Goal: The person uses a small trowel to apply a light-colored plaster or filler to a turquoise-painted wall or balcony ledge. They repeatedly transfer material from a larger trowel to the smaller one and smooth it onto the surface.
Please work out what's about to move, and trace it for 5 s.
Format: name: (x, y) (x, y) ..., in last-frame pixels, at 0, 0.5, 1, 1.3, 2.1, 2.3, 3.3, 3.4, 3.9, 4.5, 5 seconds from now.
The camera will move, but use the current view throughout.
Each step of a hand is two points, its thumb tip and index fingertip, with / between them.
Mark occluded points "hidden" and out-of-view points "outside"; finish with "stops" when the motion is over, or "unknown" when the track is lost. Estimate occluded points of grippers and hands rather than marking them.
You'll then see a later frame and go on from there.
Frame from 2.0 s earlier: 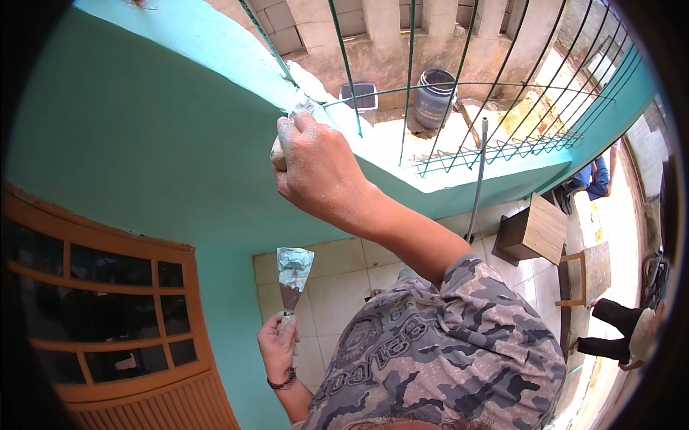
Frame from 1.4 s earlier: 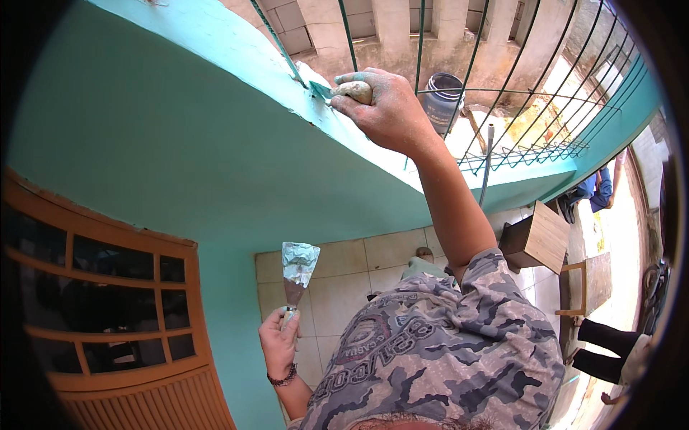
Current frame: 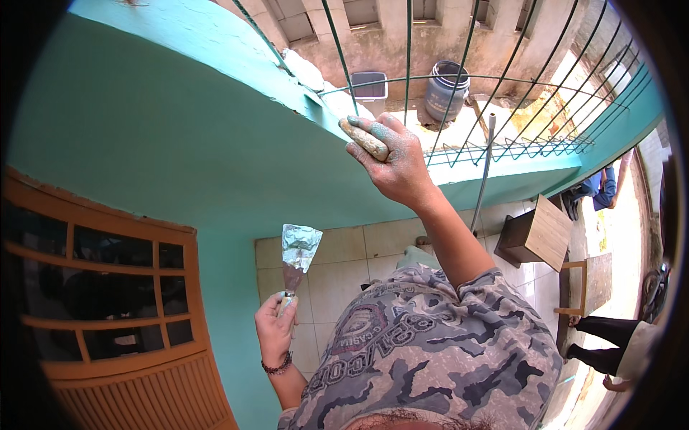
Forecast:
wide putty knife loaded with filler: (295, 264) (292, 266) (304, 262) (294, 269) (212, 246) (203, 245) (216, 248) (219, 248) (211, 245) (220, 251) (250, 231)
narrow putty knife with wooden handle: (342, 124) (344, 139) (377, 163) (380, 158) (312, 140) (283, 144) (339, 169) (345, 157) (317, 83) (384, 167) (333, 127)
left hand: (295, 301)/(293, 296) (293, 302)/(291, 297) (304, 297)/(303, 294) (296, 305)/(294, 301) (212, 277)/(213, 272) (201, 276)/(203, 272) (210, 277)/(213, 273) (212, 275)/(215, 271) (206, 271)/(210, 269) (213, 277)/(217, 274) (236, 257)/(239, 254)
right hand: (354, 148)/(353, 121) (363, 162)/(357, 137) (437, 153)/(402, 154) (435, 164)/(399, 153) (275, 166)/(291, 159) (253, 169)/(270, 165) (344, 170)/(353, 187) (345, 156)/(359, 174) (314, 59)/(319, 83) (395, 188)/(409, 175) (346, 124)/(368, 123)

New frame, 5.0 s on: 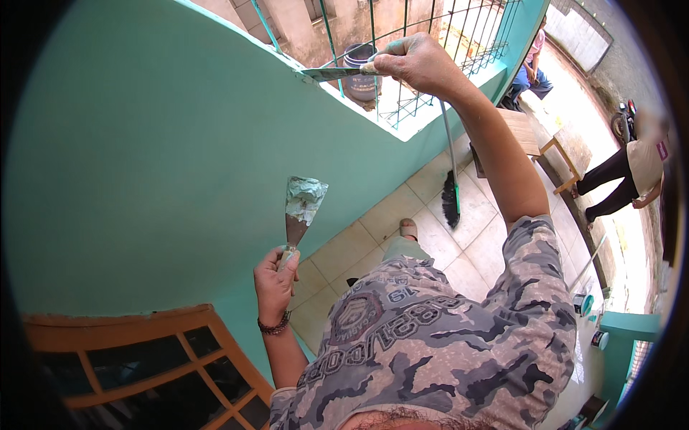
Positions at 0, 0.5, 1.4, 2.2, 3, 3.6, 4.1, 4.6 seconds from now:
wide putty knife loaded with filler: (298, 220) (301, 220) (296, 240) (268, 270) (264, 279) (278, 264) (269, 269) (267, 270)
narrow putty knife with wooden handle: (357, 71) (372, 129) (355, 56) (327, 175) (320, 163) (326, 82) (251, 34) (356, 51)
left hand: (296, 254)/(295, 253) (299, 251)/(298, 250) (297, 271)/(295, 268) (276, 304)/(272, 296) (272, 307)/(269, 303) (280, 293)/(279, 289) (273, 298)/(273, 294) (273, 301)/(269, 295)
right hand: (373, 59)/(380, 62) (397, 141)/(386, 146) (386, 49)/(379, 64) (322, 209)/(315, 185) (334, 195)/(332, 179) (340, 71)/(362, 80) (236, 13)/(251, 24) (372, 40)/(384, 42)

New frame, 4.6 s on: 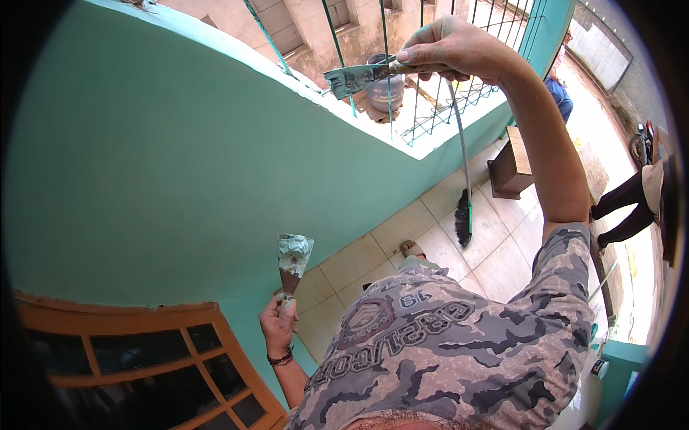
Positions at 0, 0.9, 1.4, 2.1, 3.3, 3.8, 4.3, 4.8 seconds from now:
narrow putty knife with wooden handle: (388, 69) (324, 93) (325, 103) (292, 145) (301, 11) (366, 177) (341, 171) (375, 173)
left hand: (293, 302)/(290, 297) (296, 298)/(291, 290) (296, 298)/(292, 291) (298, 303)/(294, 297) (298, 295)/(295, 289) (293, 306)/(290, 299) (292, 316)/(288, 310) (293, 317)/(288, 312)
right hand: (401, 59)/(411, 61) (342, 83)/(350, 74) (344, 100)/(350, 97) (295, 175)/(307, 149) outside (383, 187)/(373, 183) (358, 182)/(351, 177) (399, 169)/(390, 177)

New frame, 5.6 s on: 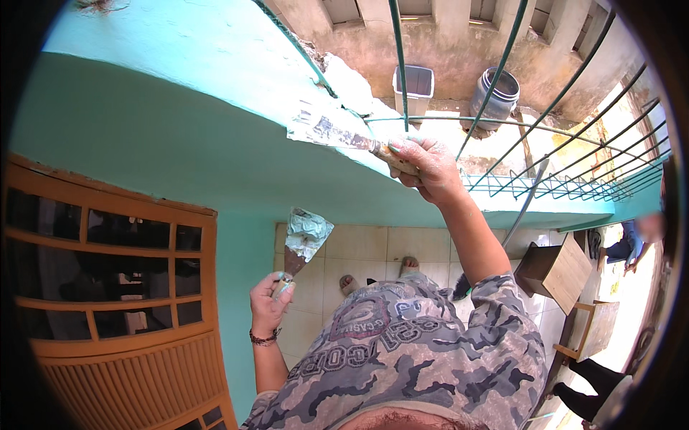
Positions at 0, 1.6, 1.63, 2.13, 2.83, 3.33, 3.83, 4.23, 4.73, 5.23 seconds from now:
wide putty knife loaded with filler: (297, 252) (327, 292) (331, 291) (308, 283) (328, 269) (351, 260) (357, 253) (365, 258) (362, 255) (357, 256)
narrow putty knife with wooden handle: (364, 143) (379, 213) (381, 211) (422, 214) (443, 242) (459, 223) (457, 217) (443, 230) (413, 234) (401, 232)
left hand: (294, 288)/(289, 278) (318, 345)/(302, 332) (321, 345)/(304, 332) (313, 330)/(296, 321) (340, 308)/(326, 303) (355, 298)/(344, 292) (357, 297)/(346, 293) (365, 298)/(355, 298) (363, 292)/(350, 293) (360, 293)/(347, 292)
right hand: (396, 147)/(388, 157) (406, 219)/(392, 194) (408, 217)/(394, 193) (444, 218)/(432, 211) (470, 242)/(463, 234) (485, 229)/(479, 220) (486, 225)/(482, 205) (473, 239)/(464, 224) (432, 230)/(436, 225) (421, 220)/(420, 212)

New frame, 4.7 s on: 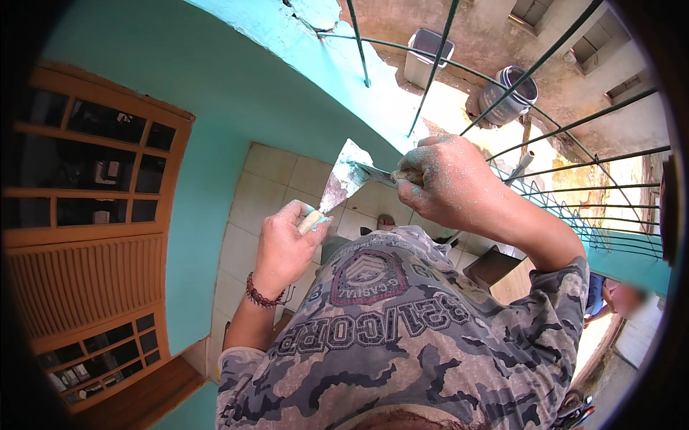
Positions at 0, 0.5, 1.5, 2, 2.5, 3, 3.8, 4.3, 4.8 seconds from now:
wide putty knife loaded with filler: (338, 185) (335, 185) (322, 192) (363, 180) (366, 187) (370, 194) (372, 197) stops
narrow putty knife with wooden handle: (392, 176) (383, 173) (477, 35) (539, 70) (564, 86) (575, 104) (573, 109) (561, 123) (497, 124)
left hand: (326, 222)/(313, 220) (324, 224)/(313, 218) (309, 233)/(302, 223) (334, 214)/(328, 205) (337, 217)/(332, 208) (341, 222)/(337, 213) (344, 228)/(338, 220) stops
right hand: (413, 179)/(421, 179) (407, 168)/(411, 161) (511, 68)/(507, 48) (535, 92)/(546, 83) (558, 99)/(564, 79) (589, 130)/(580, 108) (585, 146)/(585, 116) (563, 167)/(570, 135) (468, 174)/(508, 139)

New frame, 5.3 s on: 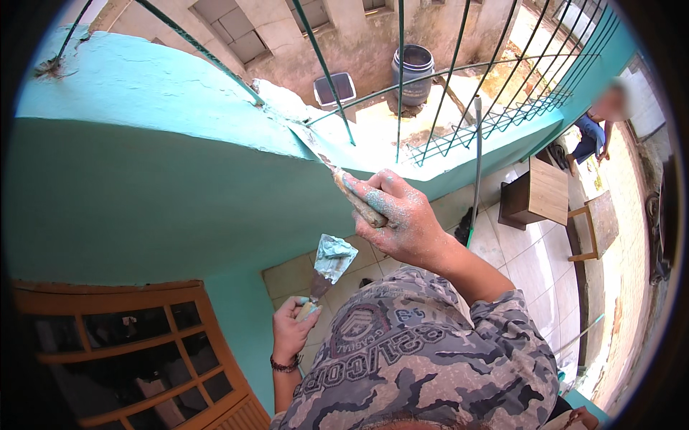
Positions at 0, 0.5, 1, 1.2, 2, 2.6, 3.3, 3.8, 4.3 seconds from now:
narrow putty knife with wooden handle: (336, 172) (337, 143) (347, 155) (358, 140) (347, 167) (380, 147) (368, 104) (354, 80) (332, 59)
right hand: (363, 222)/(350, 181) (365, 169)/(352, 136) (386, 176)/(371, 147) (399, 163)/(381, 131) (380, 201)/(366, 162) (420, 159)/(407, 134) (374, 73)/(383, 81) (355, 27)/(371, 51) outside/(346, 24)

